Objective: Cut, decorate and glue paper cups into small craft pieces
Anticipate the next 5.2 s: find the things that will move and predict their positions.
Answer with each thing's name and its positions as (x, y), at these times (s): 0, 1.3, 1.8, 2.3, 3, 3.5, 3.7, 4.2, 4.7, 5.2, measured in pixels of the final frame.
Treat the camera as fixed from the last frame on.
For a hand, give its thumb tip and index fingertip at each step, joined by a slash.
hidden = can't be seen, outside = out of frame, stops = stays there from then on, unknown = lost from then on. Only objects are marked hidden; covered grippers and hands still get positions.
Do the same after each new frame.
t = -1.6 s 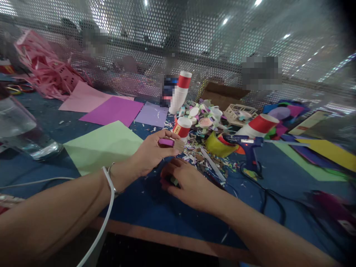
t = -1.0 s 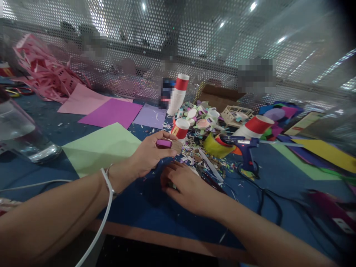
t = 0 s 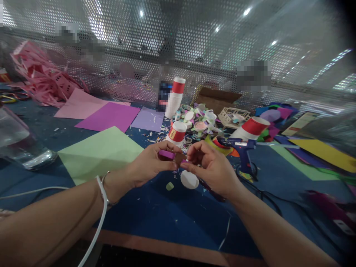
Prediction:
purple paper strip: (171, 156) (171, 156) (172, 157) (172, 158) (171, 159) (174, 164) (173, 159) (173, 162) (171, 161) (177, 156)
left hand: (182, 168)/(179, 154) (182, 167)/(181, 153) (183, 169)/(182, 155) (183, 172)/(183, 156) (184, 168)/(179, 157) (181, 159)/(180, 162) (178, 164)/(180, 156) (179, 167)/(180, 158) (181, 171)/(180, 155) (180, 163)/(182, 155)
right hand: (181, 164)/(189, 157) (184, 160)/(189, 158) (184, 162)/(188, 158) (184, 165)/(187, 158) (185, 168)/(191, 160) (184, 170)/(185, 163) (183, 170)/(184, 162) (183, 173)/(184, 166) (182, 171)/(186, 162) (186, 159)/(185, 158)

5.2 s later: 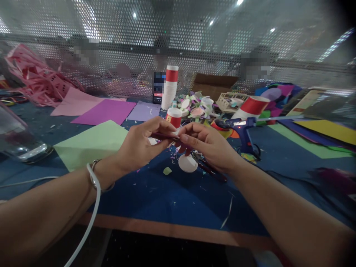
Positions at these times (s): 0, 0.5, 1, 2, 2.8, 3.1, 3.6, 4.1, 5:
purple paper strip: (170, 135) (173, 134) (177, 132) (174, 132) (179, 123) (180, 122) (172, 127) (173, 135) (173, 136)
white paper cup base: (188, 163) (188, 163) (190, 164) (180, 163) (178, 142) (181, 146) (178, 144) (175, 136) (173, 142)
left hand: (173, 142)/(175, 133) (173, 143)/(168, 130) (185, 171)/(190, 171) (172, 148)/(171, 143) (181, 143)/(180, 143) (184, 148)/(187, 140) (180, 148)/(182, 138) (178, 141)/(183, 138) (176, 135)/(173, 133)
right hand: (179, 135)/(179, 137) (182, 135)/(184, 133) (183, 133)/(185, 133) (180, 138)/(185, 133) (186, 131)/(190, 128) (187, 130)/(191, 128) (181, 140)/(186, 132) (179, 143)/(182, 138) (179, 142)/(179, 134)

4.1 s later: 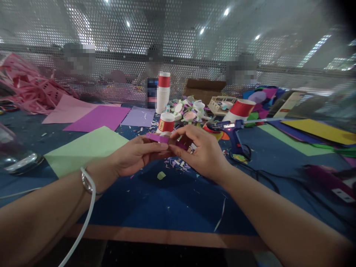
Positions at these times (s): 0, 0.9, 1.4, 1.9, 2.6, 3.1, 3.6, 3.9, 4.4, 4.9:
purple paper strip: (164, 140) (164, 140) (158, 137) (149, 130) (137, 122) (150, 130) (160, 137) (159, 137) (156, 133) (155, 133)
white paper cup base: (165, 141) (164, 146) (165, 139) (155, 132) (143, 124) (153, 131) (161, 136) (161, 135) (157, 132) (157, 132)
white paper cup base: (142, 150) (142, 150) (142, 150) (142, 150) (141, 148) (163, 161) (163, 161) (163, 161) (163, 161) (171, 164)
left hand: (169, 145)/(174, 142) (167, 140)/(164, 138) (166, 141)/(165, 134) unknown
right hand: (170, 147)/(173, 142) (170, 146)/(170, 139) (175, 140)/(174, 135) (170, 147)/(168, 145) (150, 152)/(149, 150) (177, 160)/(178, 161) (210, 137)/(213, 139) (211, 138)/(214, 141) (172, 168)/(170, 167) (177, 160)/(182, 165)

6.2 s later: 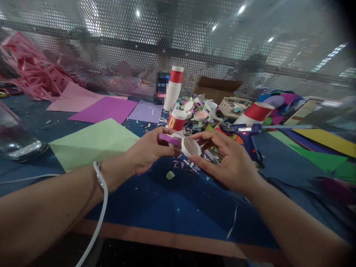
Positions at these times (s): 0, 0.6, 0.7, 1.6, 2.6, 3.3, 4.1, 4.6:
purple paper strip: (170, 139) (172, 146) (172, 146) (172, 147) (170, 149) (172, 149) (173, 150) hidden
white paper cup base: (191, 148) (189, 150) (188, 150) (187, 152) (185, 152) (186, 154) (189, 151) (185, 158)
left hand: (183, 155)/(178, 135) (188, 165)/(183, 142) (187, 165)/(183, 142) (186, 166)/(182, 145) (183, 163)/(180, 147) (186, 156)/(187, 151) (188, 162)/(188, 146) (188, 164)/(178, 154)
right hand: (190, 155)/(192, 139) (190, 158)/(189, 142) (189, 158)/(188, 142) (188, 160)/(187, 144) (186, 161)/(184, 152) (186, 161)/(185, 152) (193, 152)/(192, 142) (191, 155)/(188, 149)

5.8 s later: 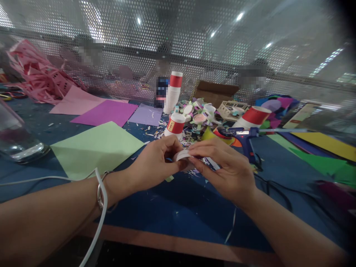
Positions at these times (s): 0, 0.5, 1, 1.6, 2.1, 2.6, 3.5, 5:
purple paper strip: hidden hidden hidden (198, 149) (198, 153) (191, 154) (167, 142) (167, 141)
white paper cup base: (184, 159) (185, 162) (185, 161) (181, 152) (179, 153) (177, 157) (180, 152) (180, 150)
left hand: (191, 164)/(180, 158) (190, 164)/(182, 158) (191, 159)/(182, 157) (183, 141)/(178, 144) (184, 141)/(187, 147) (183, 146)/(183, 152) (187, 159)/(189, 152) (186, 153)/(191, 148)
right hand: (193, 158)/(188, 157) (191, 160)/(189, 159) (193, 159)/(189, 157) (194, 158)/(194, 147) (194, 157)/(192, 149) (190, 162)/(188, 153) (194, 162)/(190, 161) (192, 158)/(186, 154)

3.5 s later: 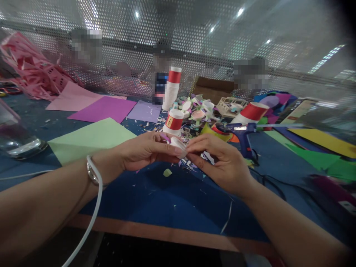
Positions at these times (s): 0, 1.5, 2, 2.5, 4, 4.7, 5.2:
purple paper strip: (165, 137) (165, 136) (165, 134) (188, 149) (190, 157) (176, 135) (180, 135)
white paper cup base: (178, 147) (178, 145) (177, 141) (177, 141) (183, 146) (184, 147) (185, 148)
left hand: (185, 153)/(187, 147) (184, 147)/(189, 143) (183, 146)/(185, 138) (182, 146)/(183, 137) (190, 146)/(189, 146) (183, 154)/(184, 147) (186, 157)/(180, 154)
right hand: (191, 156)/(188, 155) (190, 152)/(184, 148) (189, 151)/(189, 138) (194, 150)/(190, 141) (193, 146)/(193, 137) (192, 152)/(192, 146) (196, 146)/(193, 139)

